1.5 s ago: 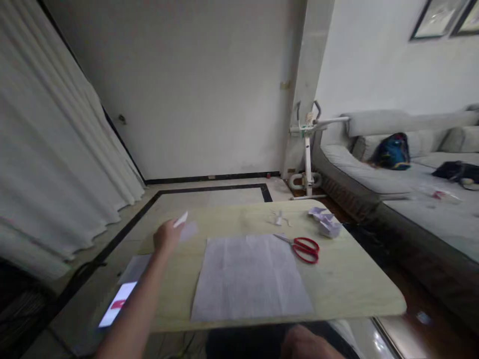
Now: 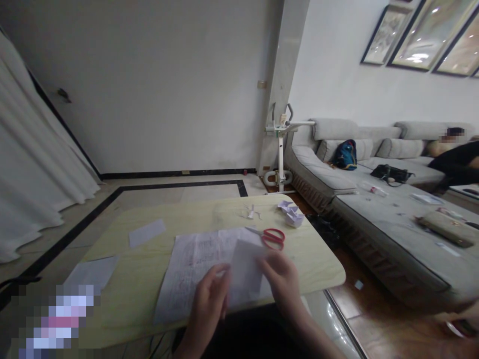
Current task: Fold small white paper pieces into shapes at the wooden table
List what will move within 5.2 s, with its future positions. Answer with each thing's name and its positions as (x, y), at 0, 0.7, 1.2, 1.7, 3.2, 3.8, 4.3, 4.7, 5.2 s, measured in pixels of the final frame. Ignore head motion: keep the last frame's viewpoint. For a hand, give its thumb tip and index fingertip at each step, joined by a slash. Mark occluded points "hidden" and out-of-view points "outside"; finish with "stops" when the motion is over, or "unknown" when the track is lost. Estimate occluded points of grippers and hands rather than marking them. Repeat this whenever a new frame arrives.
small white paper piece: (246, 271) (237, 266) (244, 286) (242, 288) (248, 301) (254, 321) stops
left hand: (233, 271)/(232, 269) (229, 281)/(229, 279) (237, 281)/(231, 267) (235, 275)/(233, 292) (237, 279)/(238, 294) (244, 289)/(245, 308) stops
right hand: (258, 260)/(260, 266) (250, 292)/(249, 271) (245, 279)/(248, 293) (246, 281)/(248, 291) (247, 284)/(254, 304) (248, 286)/(252, 297) (248, 282)/(255, 292) stops

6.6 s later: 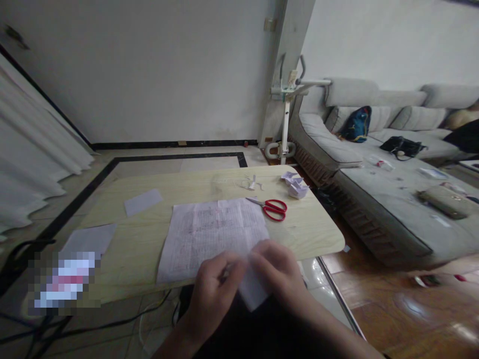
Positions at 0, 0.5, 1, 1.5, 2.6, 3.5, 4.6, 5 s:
small white paper piece: (252, 285) (254, 297) (250, 284) (250, 266) (249, 270) (248, 269) (230, 254) (230, 253)
left hand: (244, 259)/(245, 277) (244, 275)/(246, 293) (241, 263)/(244, 270) (238, 253)/(238, 258) (235, 250)/(229, 273) (242, 254)/(238, 272) (234, 244)/(234, 252) (233, 243)/(238, 250)
right hand: (251, 255)/(255, 267) (255, 265)/(259, 279) (254, 257)/(256, 268) (257, 246)/(258, 257) (254, 242)/(257, 252) (250, 244)/(261, 261) (248, 271)/(246, 261) (250, 266)/(246, 259)

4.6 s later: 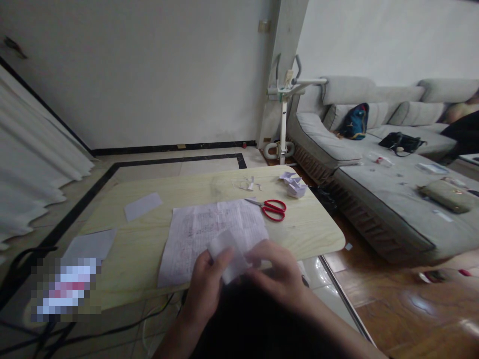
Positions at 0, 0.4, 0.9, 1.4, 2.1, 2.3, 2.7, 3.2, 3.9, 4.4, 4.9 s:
small white paper piece: (229, 256) (229, 255) (234, 259) (240, 257) (248, 274) (250, 273) (250, 269) (246, 264) (246, 264) (247, 258) (249, 254)
left hand: (233, 246)/(234, 254) (232, 245)/(237, 252) (241, 248)/(240, 262) (229, 245)/(225, 267) (239, 252)/(231, 273) (241, 252)/(231, 273) (239, 253)/(231, 274) (239, 252)/(228, 271) (239, 253)/(233, 275) (240, 253)/(238, 276) (243, 254)/(239, 282)
right hand: (248, 272)/(245, 262) (249, 267)/(245, 261) (247, 257)/(258, 275) (252, 255)/(264, 273) (249, 247)/(260, 265) (252, 246)/(263, 263) (251, 243)/(262, 261) (249, 243)/(258, 259) (249, 241)/(260, 260) (253, 236)/(261, 253) (255, 234)/(261, 251)

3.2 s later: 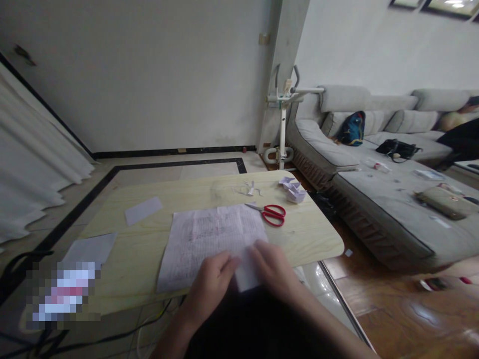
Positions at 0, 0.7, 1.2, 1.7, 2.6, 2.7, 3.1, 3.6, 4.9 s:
small white paper piece: (246, 269) (246, 269) (247, 263) (249, 259) (243, 273) (244, 272) (235, 259) (233, 250) (239, 267)
left hand: (239, 257)/(228, 276) (239, 258)/(233, 281) (240, 258)/(238, 281) (243, 259)/(239, 288) (237, 253)/(232, 270) (238, 255)/(232, 272) (226, 245)/(222, 265) (228, 244)/(226, 254) (233, 249)/(228, 267)
right hand: (249, 248)/(258, 264) (250, 246)/(260, 265) (253, 241)/(261, 258) (255, 239)/(261, 256) (248, 255)/(259, 273) (250, 254)/(259, 272) (244, 260)/(254, 273) (252, 250)/(253, 256) (245, 258)/(256, 272)

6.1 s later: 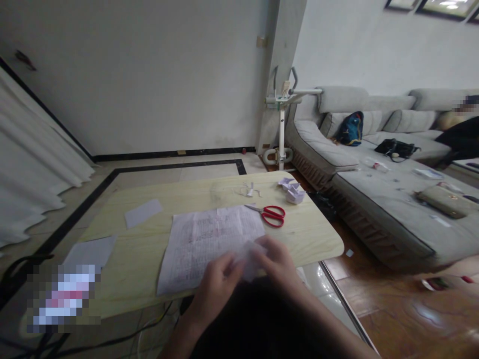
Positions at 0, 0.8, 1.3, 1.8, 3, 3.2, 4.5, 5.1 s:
small white paper piece: (249, 260) (241, 261) (239, 262) (241, 258) (240, 262) (240, 263) (242, 267) (244, 266)
left hand: (244, 260)/(241, 273) (238, 256)/(239, 261) (234, 252)/(244, 258) (243, 253)/(245, 254) (236, 253)/(237, 263) (237, 254)/(239, 262) (240, 258)/(241, 267) (239, 254)/(243, 259)
right hand: (251, 251)/(253, 253) (250, 254)/(251, 261) (251, 256)/(247, 263) (250, 254)/(245, 248) (245, 255)/(248, 264) (244, 258)/(246, 263) (248, 258)/(247, 266) (249, 257)/(251, 264)

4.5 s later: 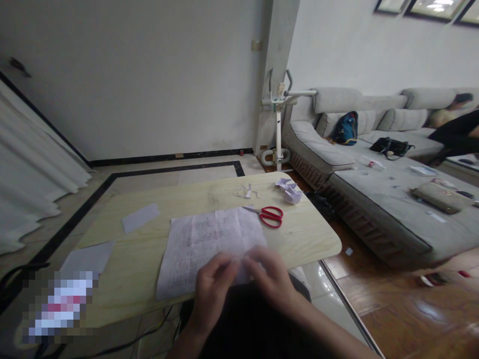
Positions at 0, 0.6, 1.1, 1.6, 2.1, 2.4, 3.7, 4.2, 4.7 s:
small white paper piece: (241, 268) (242, 267) (241, 273) (245, 275) (247, 279) (244, 268) (241, 265) (241, 266) (244, 271)
left hand: (238, 260)/(240, 268) (237, 255)/(242, 260) (236, 257)/(244, 259) (244, 261)/(254, 263) (249, 267)/(260, 263) (242, 259)/(250, 259) (235, 254)/(239, 258) (235, 254)/(239, 257) (236, 257)/(241, 259)
right hand: (246, 259)/(245, 268) (247, 259)/(249, 265) (249, 264)/(245, 269) (251, 264)/(246, 266) (254, 267)/(250, 269) (250, 259)/(247, 257) (245, 255)/(246, 261) (246, 255)/(247, 262) (248, 258)/(251, 268)

